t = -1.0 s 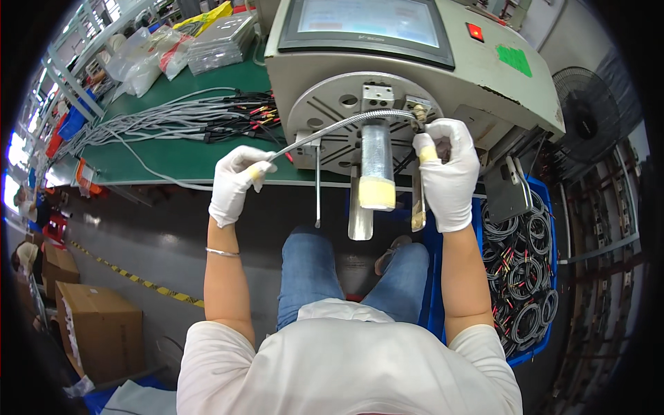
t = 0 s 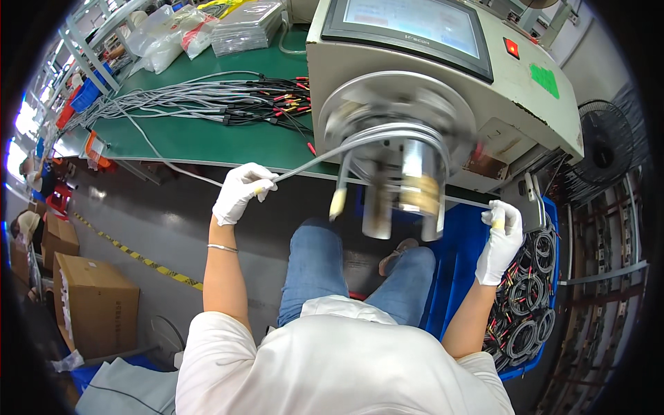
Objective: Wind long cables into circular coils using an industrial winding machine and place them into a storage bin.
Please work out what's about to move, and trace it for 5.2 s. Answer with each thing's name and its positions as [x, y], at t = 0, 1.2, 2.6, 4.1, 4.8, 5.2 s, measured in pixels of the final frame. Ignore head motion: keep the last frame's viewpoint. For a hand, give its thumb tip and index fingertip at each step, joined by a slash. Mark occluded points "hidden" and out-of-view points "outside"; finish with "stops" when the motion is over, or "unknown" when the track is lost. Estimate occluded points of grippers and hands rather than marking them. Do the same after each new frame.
grey braided cable with red and black plugs: [373, 135] [396, 174] [442, 292] [547, 303] [540, 170] [542, 173]
left hand: [268, 183]/[269, 178] [298, 193]/[309, 176] [419, 309]/[415, 285] [536, 252]/[542, 226] [528, 169]/[524, 157] [527, 172]/[527, 161]
right hand: [495, 209]/[496, 203] [494, 208]/[491, 204] [447, 301]/[457, 289] [569, 235]/[564, 236] [538, 169]/[537, 165] [540, 173]/[538, 169]

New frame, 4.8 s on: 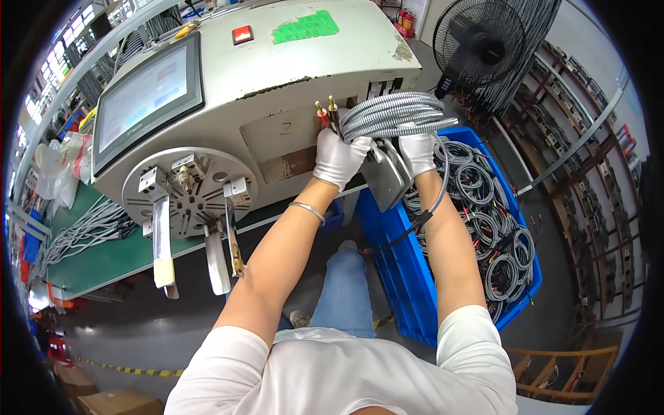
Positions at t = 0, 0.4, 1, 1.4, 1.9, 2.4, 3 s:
grey braided cable with red and black plugs: [394, 116] [397, 118] [376, 251] [369, 250] [369, 251] [366, 243] [370, 246]
left hand: [370, 127]/[361, 117] [371, 131]/[366, 118] [368, 269]/[373, 230] [352, 262]/[353, 237] [366, 268]/[357, 260] [355, 241]/[358, 225] [365, 255]/[356, 248]
right hand: [396, 115]/[395, 112] [399, 118]/[396, 115] [396, 243]/[385, 228] [382, 255]/[381, 239] [393, 224]/[380, 202] [378, 241]/[372, 224] [382, 228]/[387, 219]

